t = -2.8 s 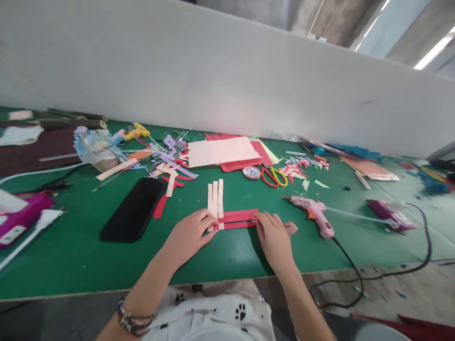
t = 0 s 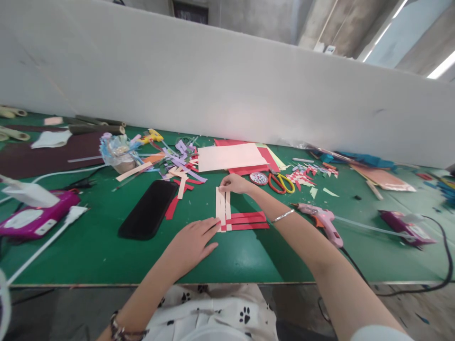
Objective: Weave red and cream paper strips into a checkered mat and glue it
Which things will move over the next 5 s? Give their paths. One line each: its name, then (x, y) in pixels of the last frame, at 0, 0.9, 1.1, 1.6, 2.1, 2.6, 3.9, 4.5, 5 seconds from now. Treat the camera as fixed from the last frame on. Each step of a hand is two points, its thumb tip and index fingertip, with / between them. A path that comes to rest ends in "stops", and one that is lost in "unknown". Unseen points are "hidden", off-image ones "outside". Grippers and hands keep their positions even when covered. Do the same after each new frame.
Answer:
left hand: (216, 242)/(222, 229) (218, 247)/(223, 230) (217, 246)/(221, 230) (216, 246)/(222, 229) (218, 251)/(224, 233) (218, 250)/(223, 225) (220, 256)/(223, 229) (221, 256)/(223, 230) (226, 261)/(229, 228)

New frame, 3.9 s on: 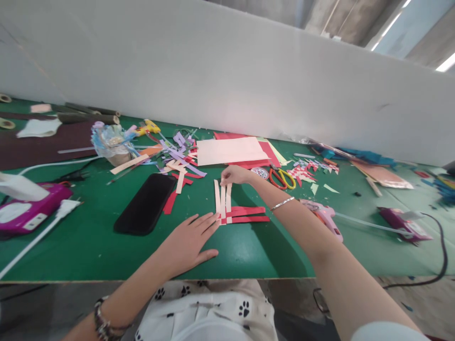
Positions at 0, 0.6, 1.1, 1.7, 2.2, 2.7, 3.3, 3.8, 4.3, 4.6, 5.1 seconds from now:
red and cream woven paper mat: (230, 209) (230, 210) (229, 209) (229, 208) (231, 205) (232, 197) (221, 185) (224, 194) (223, 185) (223, 181) (221, 179)
left hand: (220, 252)/(223, 225) (221, 252)/(222, 226) (226, 257)/(229, 224) (214, 249)/(223, 225) (218, 218)/(222, 205) (225, 200)/(222, 204) (212, 163)/(210, 172) (216, 172)/(215, 179) (224, 189)/(223, 200) (222, 185)/(218, 200) (219, 183)/(212, 200)
right hand: (222, 185)/(225, 186) (222, 185)/(226, 186) (219, 187)/(224, 186) (222, 176)/(220, 171) (250, 189)/(246, 188) (268, 179)/(259, 181) (289, 170)/(269, 170) (254, 185)/(253, 188) (265, 179)/(263, 174) (248, 193)/(246, 184) (250, 188)/(249, 198)

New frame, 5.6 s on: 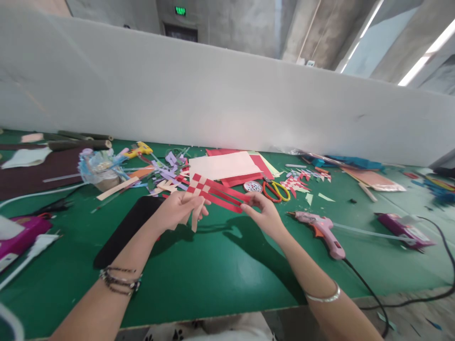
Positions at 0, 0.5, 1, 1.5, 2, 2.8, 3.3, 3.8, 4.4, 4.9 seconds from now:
red and cream woven paper mat: (209, 195) (213, 211) (213, 234) (211, 233) (209, 234) (206, 242) (203, 208) (208, 230) (205, 221) (204, 234)
left hand: (206, 197)/(203, 217) (210, 209)/(218, 209) (197, 212)/(214, 217) (207, 217)/(210, 201) (209, 221)/(210, 193) (205, 218)/(212, 204) (206, 186)/(213, 171) (200, 215)/(202, 219) (194, 230)/(205, 228) (205, 240)/(211, 224)
right hand: (242, 206)/(242, 202) (263, 196)/(247, 194) (232, 234)/(226, 226) (232, 237)/(223, 233) (230, 237)/(222, 234) (226, 226)/(219, 223) (226, 205)/(223, 208) (224, 234)/(226, 232) (225, 219)/(223, 220) (232, 236)/(225, 228)

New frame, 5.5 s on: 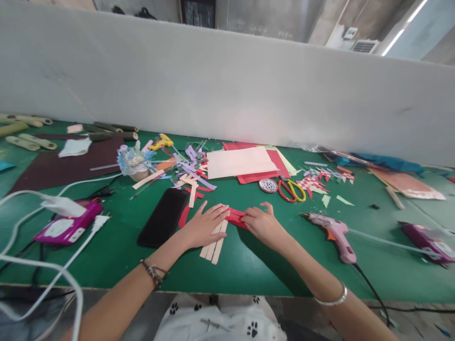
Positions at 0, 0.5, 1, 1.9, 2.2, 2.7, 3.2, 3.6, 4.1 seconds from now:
pink hot glue gun: (336, 229) (336, 229) (334, 229) (269, 212) (256, 209) (255, 209) (261, 209) (269, 209) (282, 213)
left hand: (225, 233)/(231, 214) (229, 211)/(227, 216) (223, 208)/(219, 220) (217, 206)/(219, 212) (216, 205)/(217, 218) (216, 205)/(218, 217) (216, 205)/(219, 215) stops
right hand: (247, 220)/(244, 223) (241, 210)/(237, 208) (334, 243)/(345, 246) (265, 227)/(275, 215) (256, 224)/(262, 213) (258, 224)/(262, 213) (266, 222)/(268, 212) (273, 222)/(276, 214) (288, 227)/(289, 219)

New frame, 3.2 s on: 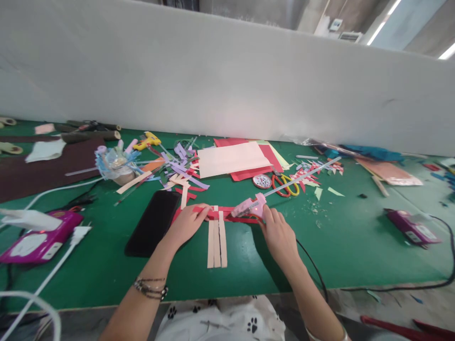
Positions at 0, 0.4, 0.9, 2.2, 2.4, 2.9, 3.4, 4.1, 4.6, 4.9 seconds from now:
pink hot glue gun: (255, 207) (263, 207) (276, 210) (321, 207) stops
left hand: (210, 207)/(213, 216) (209, 207)/(212, 216) (210, 207)/(213, 213) (209, 207)/(212, 211) (210, 207)/(214, 215) (221, 227)/(218, 216) (221, 229)/(220, 215) (222, 229)/(221, 214) (221, 229)/(220, 214) (221, 230)/(224, 219)
right hand: (261, 220)/(262, 209) (269, 219)/(270, 211) (283, 223)/(284, 215) (315, 210)/(328, 210) (270, 206)/(271, 194) (234, 202)/(234, 194) (253, 216)/(249, 216) (256, 217)/(249, 219) (256, 218)/(249, 213) (258, 220)/(251, 206)

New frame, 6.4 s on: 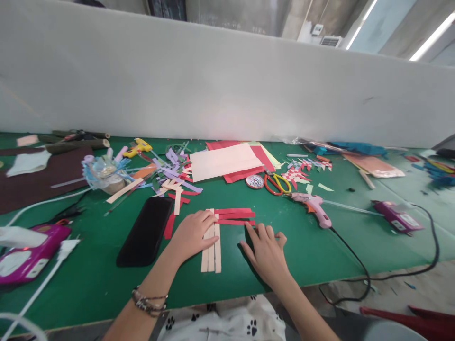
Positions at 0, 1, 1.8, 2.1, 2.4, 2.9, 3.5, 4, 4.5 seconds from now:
red and cream woven paper mat: (219, 227) (219, 227) (219, 227) (220, 229) (219, 230) (211, 228) (211, 230) (209, 228) hidden
scissors with red and yellow handles: (274, 182) (274, 182) (274, 182) (274, 182) (274, 182) (274, 181) (274, 176) (278, 128) (267, 127)
left hand: (216, 236)/(219, 222) (214, 237)/(215, 223) (216, 237)/(225, 211) (214, 227)/(213, 198) (214, 229)/(215, 201) (204, 213)/(198, 193) (205, 213)/(200, 194) (205, 212)/(204, 215) unknown
right hand: (244, 239)/(247, 224) (253, 234)/(251, 224) (255, 235)/(252, 225) (256, 235)/(251, 226) (263, 223)/(257, 215) (274, 174)/(275, 173) (270, 174)/(272, 171) (281, 137)/(286, 125) (260, 134)/(261, 141)

